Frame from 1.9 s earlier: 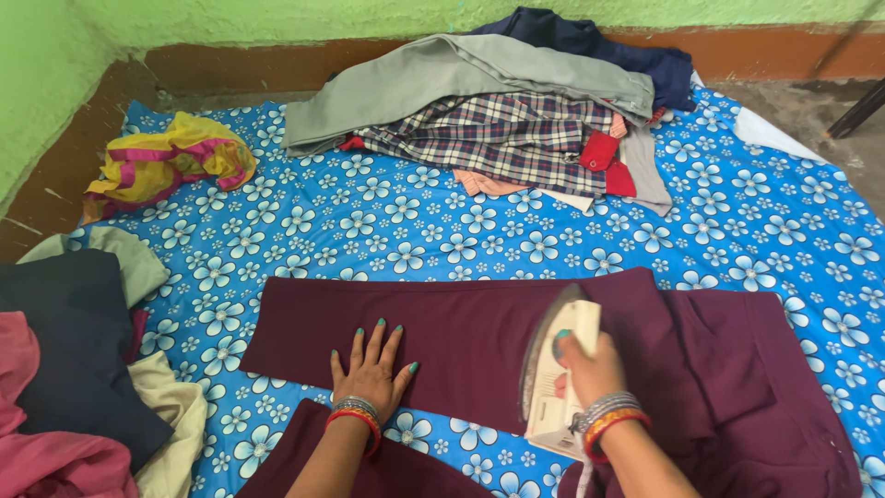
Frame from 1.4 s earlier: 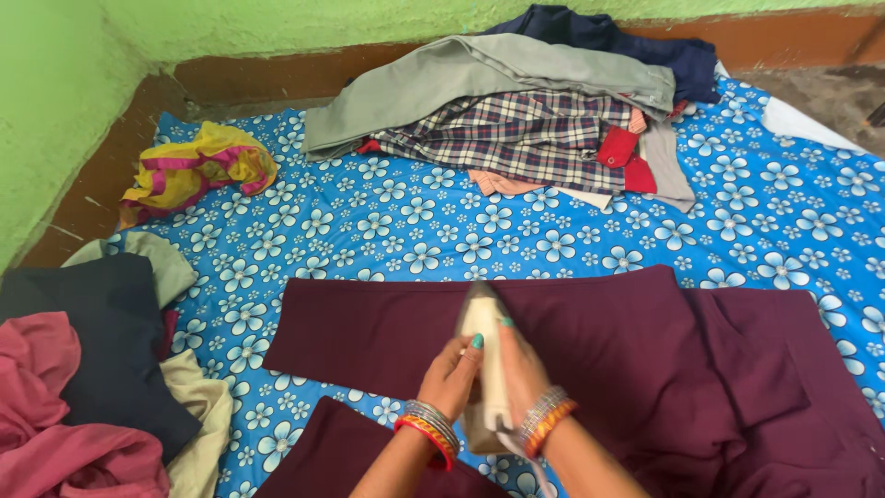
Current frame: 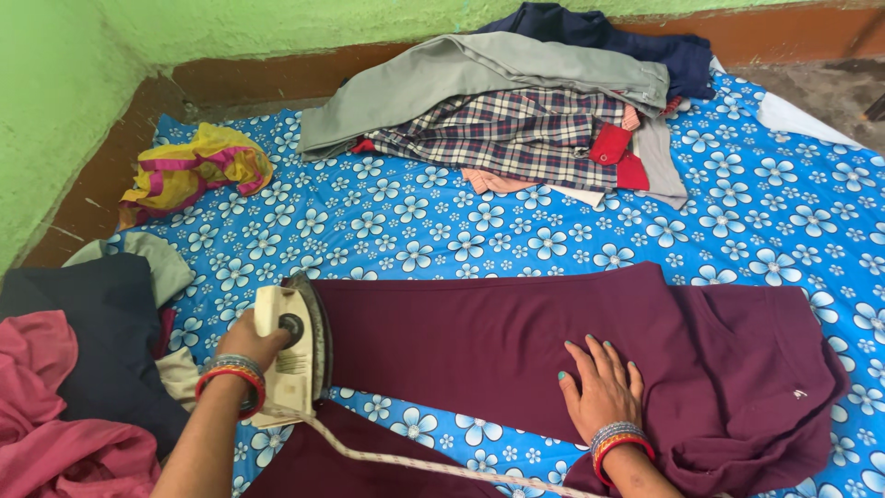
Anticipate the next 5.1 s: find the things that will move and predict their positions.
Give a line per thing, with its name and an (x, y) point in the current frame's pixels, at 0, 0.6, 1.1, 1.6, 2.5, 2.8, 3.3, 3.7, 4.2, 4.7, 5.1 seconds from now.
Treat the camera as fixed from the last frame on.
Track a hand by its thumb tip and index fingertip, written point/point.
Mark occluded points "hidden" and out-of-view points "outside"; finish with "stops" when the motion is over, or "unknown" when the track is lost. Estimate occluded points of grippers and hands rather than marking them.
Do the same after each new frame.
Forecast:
cream electric iron: (293, 350) (297, 366) (299, 343) (388, 339) (526, 369) (490, 371) (442, 377) (516, 377) (519, 379) (585, 382) (611, 378)
left hand: (287, 333)/(265, 319) (292, 355)/(259, 341) (297, 326)/(268, 313) (390, 325)/(366, 309) (537, 360)/(508, 333) (495, 357)/(467, 335) (443, 363)/(418, 343) (534, 360)/(507, 338) (460, 368)/(444, 327) stops
right hand: (563, 377)/(572, 343) (565, 375)/(574, 343) (567, 375)/(575, 344) (566, 374)/(575, 345) (571, 372)/(578, 345) (570, 372)/(578, 346) (570, 371)/(579, 346) (581, 366)/(583, 349) (515, 362)/(548, 330) (588, 362)/(629, 327) (625, 350)/(655, 313)

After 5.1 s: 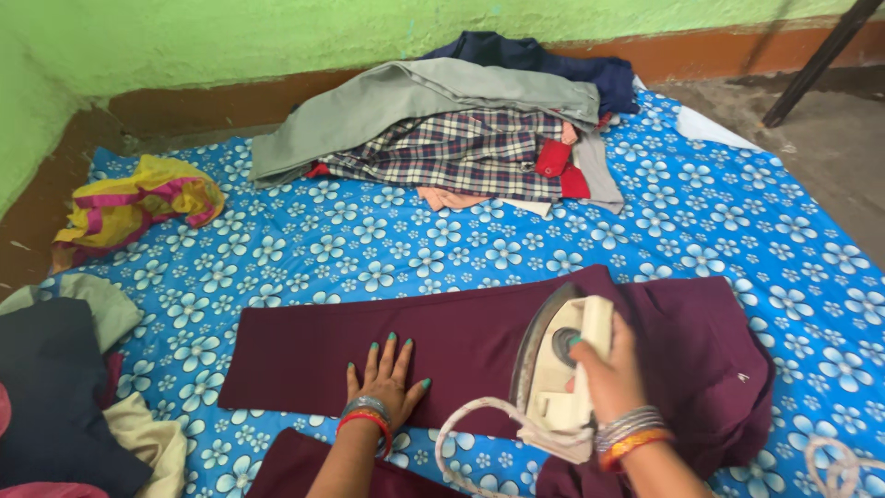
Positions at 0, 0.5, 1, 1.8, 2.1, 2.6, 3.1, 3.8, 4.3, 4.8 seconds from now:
cream electric iron: (564, 371) (853, 443) (854, 457) (837, 447) stops
maroon trousers: (491, 357) (491, 357) (491, 357) (524, 371) (532, 360) (536, 350) (538, 349) (530, 380) (518, 376) (532, 413)
left hand: (428, 384)/(408, 344) (427, 387)/(408, 346) (432, 433)/(425, 399) (389, 436)/(377, 435) (396, 449)/(384, 439) (376, 481)/(368, 465) (357, 451)/(348, 438) (320, 385)/(314, 374) outside outside
right hand: (575, 344)/(599, 309) (863, 418)/outside (862, 432)/outside (614, 373)/(641, 352) (621, 350)/(656, 317) (623, 331)/(643, 306) (568, 395)/(560, 360) outside outside outside/(633, 493)

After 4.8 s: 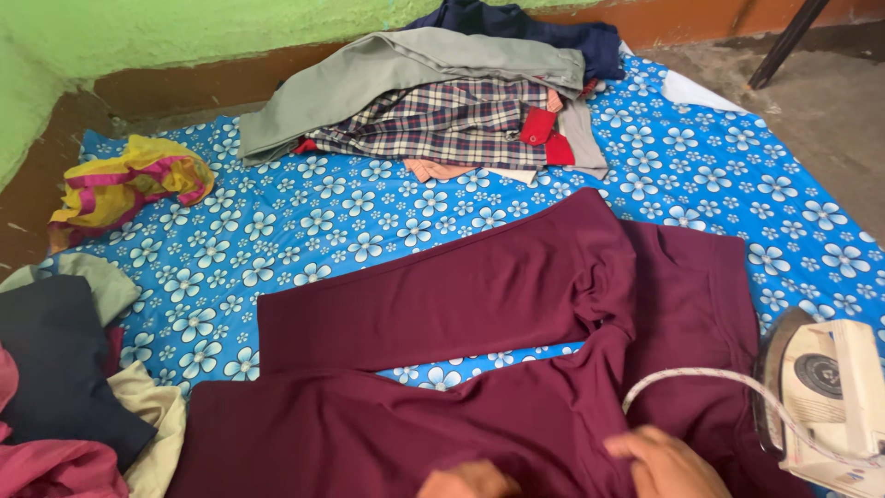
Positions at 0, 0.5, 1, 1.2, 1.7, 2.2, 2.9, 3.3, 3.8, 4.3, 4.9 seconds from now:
maroon trousers: (519, 373) (518, 373) (515, 366) (516, 356) (524, 347) (526, 310) (521, 299) (521, 310) stops
left hand: (505, 482)/(502, 468) (364, 375)/(355, 360) (334, 375)/(322, 368) (457, 460)/(452, 426) (399, 421)/(385, 393) (319, 374)/(311, 355) (437, 408)/(434, 382) (551, 456)/(558, 405) (543, 450)/(555, 430) (545, 451)/(551, 432) (517, 465)/(522, 440)
right hand: (642, 465)/(614, 442) (584, 400)/(585, 363) (558, 396)/(566, 351) (563, 374)/(578, 333) (571, 348)/(588, 310) (581, 303)/(595, 270) (646, 408)/(661, 364) (669, 461)/(667, 404) (674, 428)/(686, 401) (686, 442)/(661, 432) (592, 476)/(590, 419)

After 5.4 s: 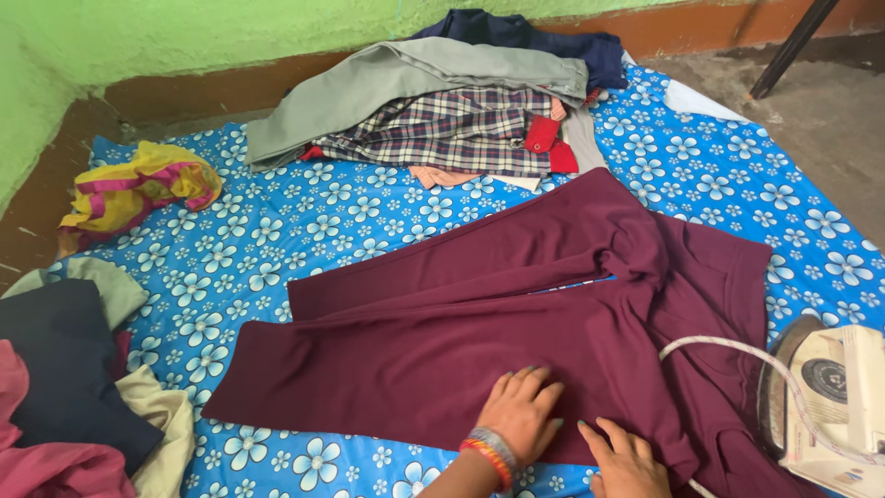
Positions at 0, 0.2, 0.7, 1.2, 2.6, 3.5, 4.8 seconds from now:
cream electric iron: (827, 398) (827, 398) (827, 398) (827, 398) outside (591, 388) (575, 400)
maroon trousers: (528, 311) (527, 306) (512, 299) stops
left hand: (557, 422)/(557, 384) (504, 396)/(486, 353) (517, 441)/(502, 380) (479, 427)/(452, 375) (563, 469)/(561, 409) (535, 465)/(538, 427) (470, 440)/(462, 433)
right hand: (596, 482)/(582, 422) (607, 480)/(592, 438) (535, 327)/(528, 297) (535, 427)/(535, 373) (883, 355)/(866, 337) (601, 360)/(581, 329) (574, 374)/(578, 366)

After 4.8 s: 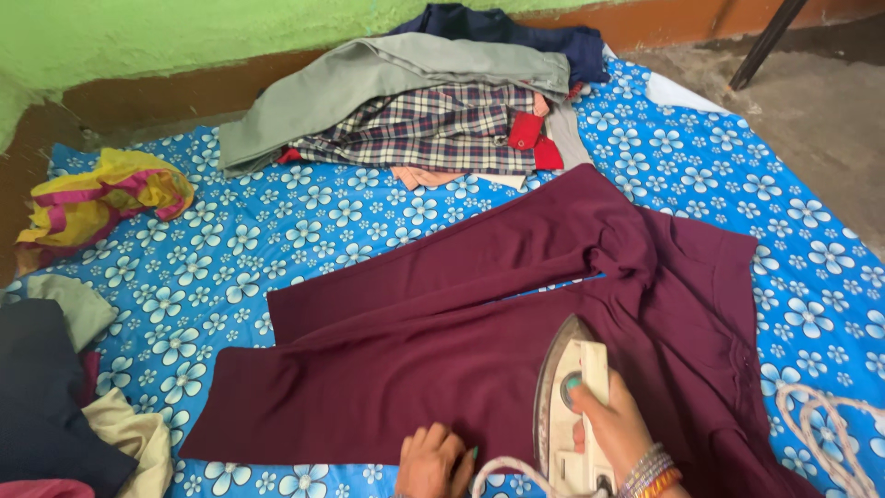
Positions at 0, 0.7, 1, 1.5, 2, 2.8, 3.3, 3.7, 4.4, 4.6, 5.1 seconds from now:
cream electric iron: (577, 412) (575, 403) (575, 403) (573, 404) (559, 385) (514, 407) (475, 414) (428, 419) (513, 444) (518, 445) (599, 417)
left hand: (470, 456)/(462, 450) (490, 430)/(487, 384) (490, 430)/(485, 384) (487, 429)/(482, 382) (484, 428)/(480, 382) (437, 404)/(419, 365) (370, 381)/(352, 352) (339, 370)/(327, 348) (411, 415)/(392, 378) (453, 479)/(428, 420) (475, 458)/(486, 427)
right hand: (575, 386)/(577, 376) (605, 290)/(599, 277) (612, 281)/(610, 267) (579, 403)/(606, 370) (564, 373)/(598, 344) (517, 403)/(533, 364) (478, 420)/(488, 371) (434, 424)/(432, 379) (520, 445)/(519, 393) (522, 447)/(524, 395) (610, 410)/(619, 372)

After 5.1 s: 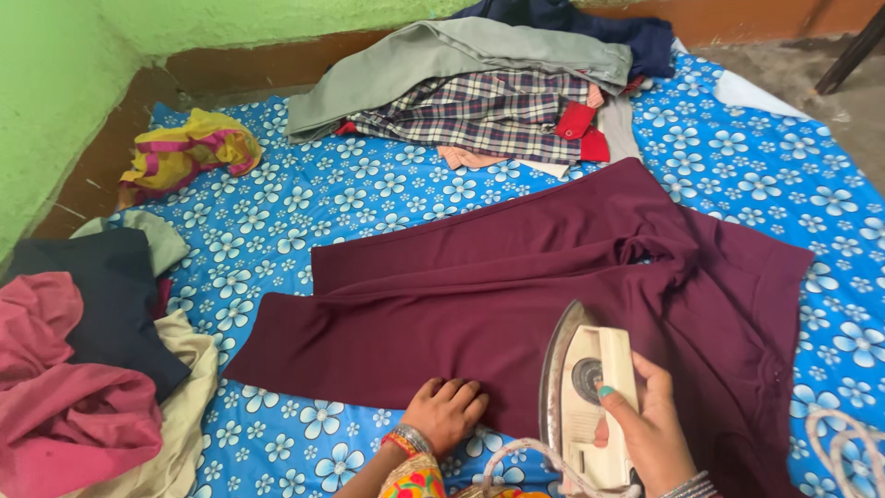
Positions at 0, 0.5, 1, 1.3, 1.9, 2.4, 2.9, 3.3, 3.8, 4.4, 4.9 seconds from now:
cream electric iron: (590, 397) (633, 375) (655, 374) (644, 385) (645, 382) (548, 405) (475, 381) (385, 367) (524, 374) (408, 365) (379, 407)
maroon trousers: (557, 286) (554, 289) (552, 340) (558, 347) (564, 331) (557, 323) stops
left hand: (470, 420)/(485, 394) (504, 391)/(514, 358) (589, 490)/(613, 467) (527, 359)/(521, 342) (551, 322)/(552, 306) (446, 390)/(447, 360) (371, 383)/(361, 353) (340, 381)/(324, 354) (339, 373)/(327, 344) (278, 349)/(283, 345) (302, 363)/(297, 353)
right hand: (605, 394)/(623, 361) (649, 373)/(670, 336) (681, 384)/(697, 336) (670, 395)/(685, 346) (671, 403)/(685, 346) (561, 427)/(561, 370) (484, 389)/(467, 345) (387, 368)/(372, 334) (536, 378)/(521, 335) (410, 364)/(397, 330) (381, 411)/(355, 376)

